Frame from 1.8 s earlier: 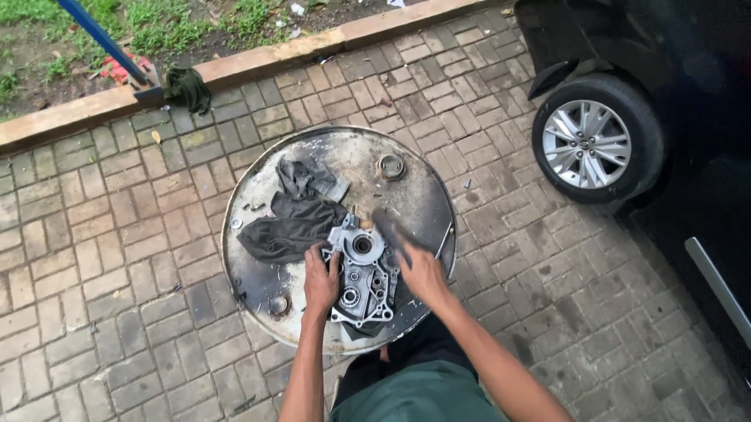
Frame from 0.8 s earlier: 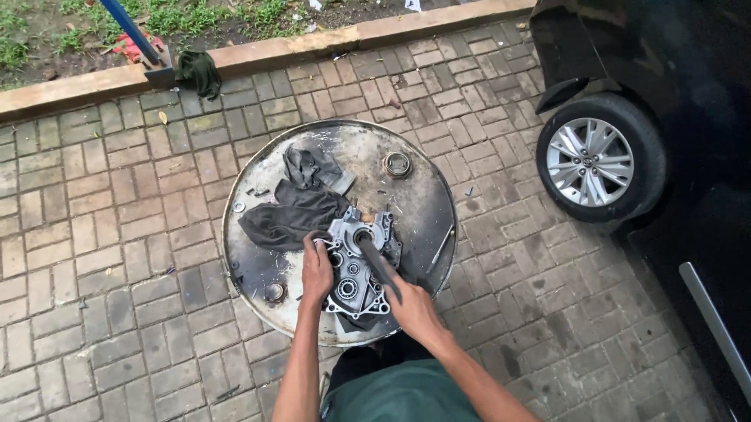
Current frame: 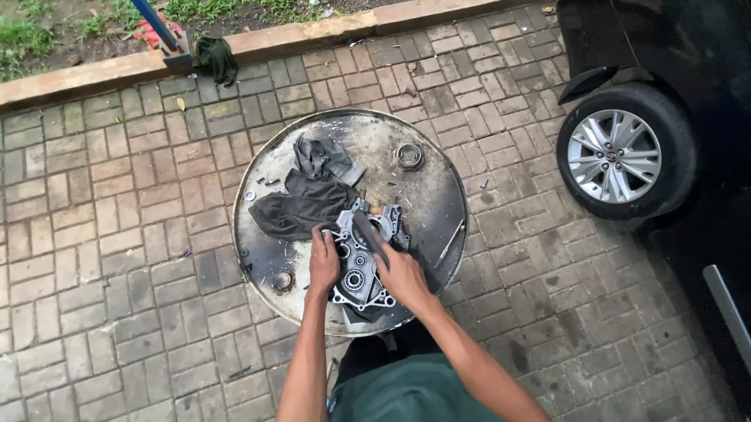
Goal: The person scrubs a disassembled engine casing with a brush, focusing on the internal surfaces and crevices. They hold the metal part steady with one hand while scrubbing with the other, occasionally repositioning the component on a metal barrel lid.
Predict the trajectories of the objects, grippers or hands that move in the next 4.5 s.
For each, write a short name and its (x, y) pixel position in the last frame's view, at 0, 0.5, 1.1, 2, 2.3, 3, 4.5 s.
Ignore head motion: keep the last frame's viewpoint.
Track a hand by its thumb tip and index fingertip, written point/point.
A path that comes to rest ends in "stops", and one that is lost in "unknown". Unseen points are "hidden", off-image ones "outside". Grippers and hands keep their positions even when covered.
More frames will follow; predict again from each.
dark scrub brush: (371, 237) (430, 246) (445, 281) (372, 250) (373, 249) (359, 225) (363, 249)
right hand: (378, 257)/(373, 234) (434, 270)/(435, 246) (457, 300)/(456, 274) (370, 273)/(375, 254) (366, 270)/(377, 259) (353, 243)/(363, 229) (362, 278)/(370, 254)

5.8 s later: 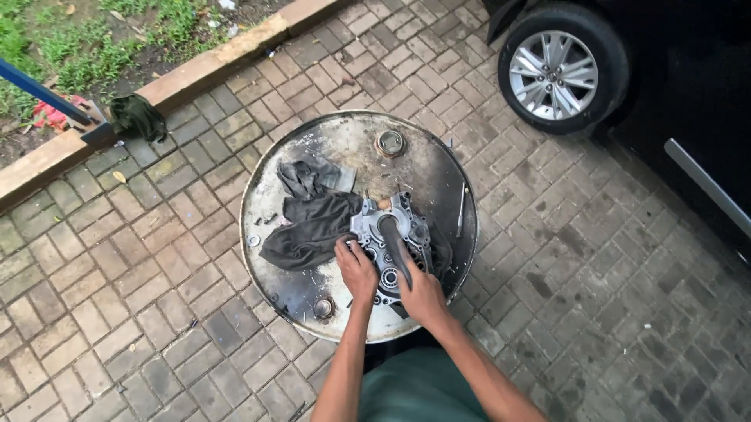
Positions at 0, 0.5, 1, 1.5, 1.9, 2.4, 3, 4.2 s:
dark scrub brush: (394, 246) (401, 244) (400, 240) (391, 239) (415, 255) (399, 228) (394, 226) (414, 240)
right hand: (402, 271)/(401, 245) (403, 269)/(405, 252) (410, 262)/(408, 241) (397, 260)/(398, 239) (423, 282)/(422, 257) (407, 249)/(409, 236) (408, 242)/(400, 226) (428, 262)/(428, 254)

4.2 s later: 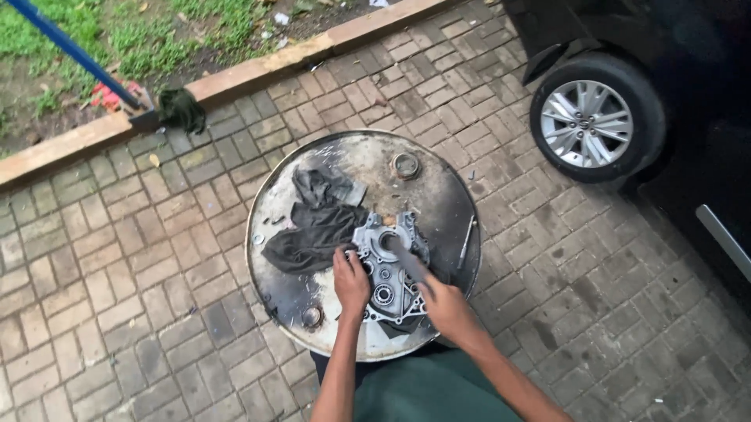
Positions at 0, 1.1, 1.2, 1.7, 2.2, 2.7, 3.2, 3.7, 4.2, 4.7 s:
dark scrub brush: (410, 263) (392, 246) (384, 241) (379, 246) (385, 249) (384, 256) (389, 249) (390, 224) (409, 285) (395, 286)
large dark gray rag: (312, 240) (312, 240) (312, 240) (312, 240) (312, 240) (312, 240) (312, 240) (309, 252) stops
left hand: (353, 253)/(352, 250) (352, 254)/(354, 248) (352, 252)/(354, 248) (348, 252)/(354, 248) (346, 253)/(353, 248) (346, 254)/(350, 247) (339, 270)/(342, 266) (365, 303)/(360, 301) (383, 291)/(360, 294) (376, 294)/(368, 297)
right hand: (419, 288)/(422, 279) (404, 265)/(405, 250) (396, 258)/(393, 240) (391, 265)/(388, 244) (396, 269)/(391, 243) (393, 279)/(390, 250) (400, 271)/(395, 243) (397, 243)/(396, 213) (421, 307)/(409, 287) (409, 307)/(398, 284)

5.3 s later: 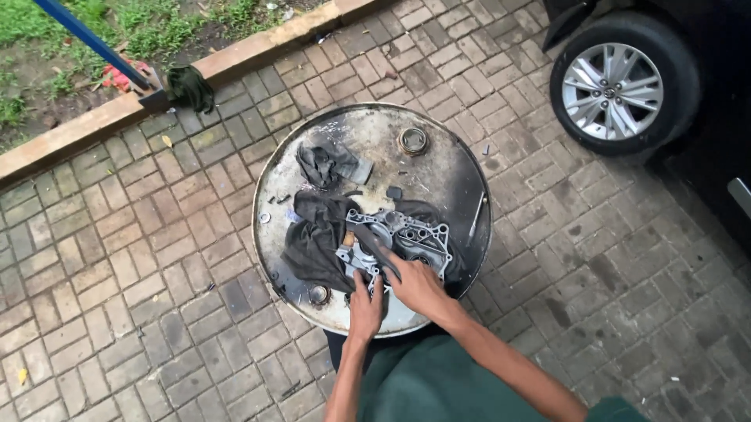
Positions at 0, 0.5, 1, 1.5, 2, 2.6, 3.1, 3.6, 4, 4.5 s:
dark scrub brush: (375, 249) (388, 253) (394, 262) (397, 267) (389, 263) (366, 247) (371, 244) (386, 252) (387, 250) (397, 244)
right hand: (390, 268)/(382, 250) (402, 275)/(393, 252) (409, 289)/(398, 257) (411, 286)/(400, 263) (403, 286)/(396, 267) (382, 270)/(376, 250) (388, 266)/(378, 245) (403, 276)/(393, 255) (400, 275)/(394, 251) (403, 266)/(399, 244)

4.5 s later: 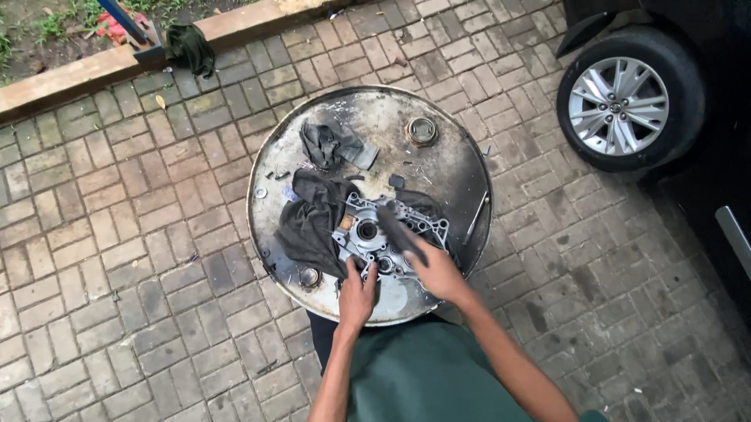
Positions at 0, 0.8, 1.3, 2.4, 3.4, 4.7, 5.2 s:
dark scrub brush: (400, 233) (388, 257) (382, 247) (369, 254) (346, 248) (350, 242) (353, 238)
left hand: (373, 264)/(364, 267) (369, 266)/(365, 268) (368, 265)/(363, 268) (370, 273)/(361, 268) (374, 278)/(359, 270) stops
right hand: (404, 255)/(401, 233) (402, 283)/(391, 258) (391, 271)/(389, 255) (392, 266)/(371, 252) (370, 265)/(345, 240) (369, 263)/(355, 233) (370, 262)/(356, 229)

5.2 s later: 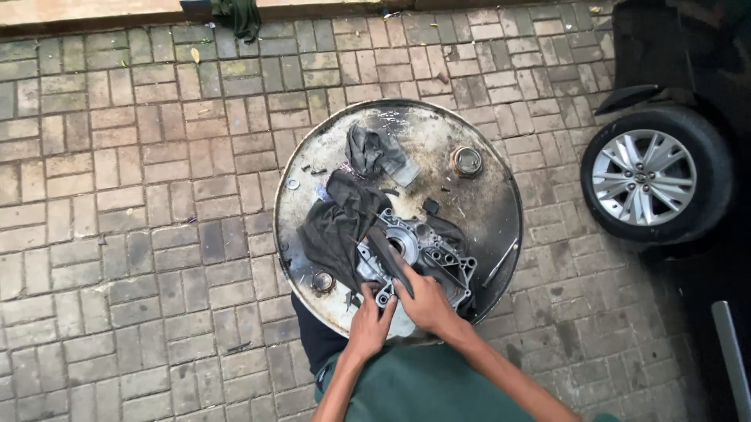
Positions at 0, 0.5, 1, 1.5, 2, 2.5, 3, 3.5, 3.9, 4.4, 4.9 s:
dark scrub brush: (388, 258) (404, 276) (385, 257) (387, 258) (403, 278) (399, 277) (393, 278) (398, 277) (395, 270) (402, 281) (399, 284)
left hand: (393, 301)/(377, 287) (392, 302)/(376, 288) (386, 301)/(376, 287) (380, 296)/(377, 285) (378, 291)/(374, 282) (395, 289)/(374, 276) (377, 285)/(379, 279) (393, 287)/(377, 271) (390, 282)/(373, 267) (378, 281)/(384, 279) (378, 283)/(383, 282)
right hand: (400, 287)/(393, 249) (414, 309)/(415, 269) (393, 286)/(388, 246) (395, 288)/(388, 249) (410, 304)/(402, 281) (398, 306)/(396, 270) (390, 311)/(393, 271) (391, 306)/(394, 276) (388, 299)/(391, 276) (397, 311)/(398, 291) (391, 314)/(391, 309)

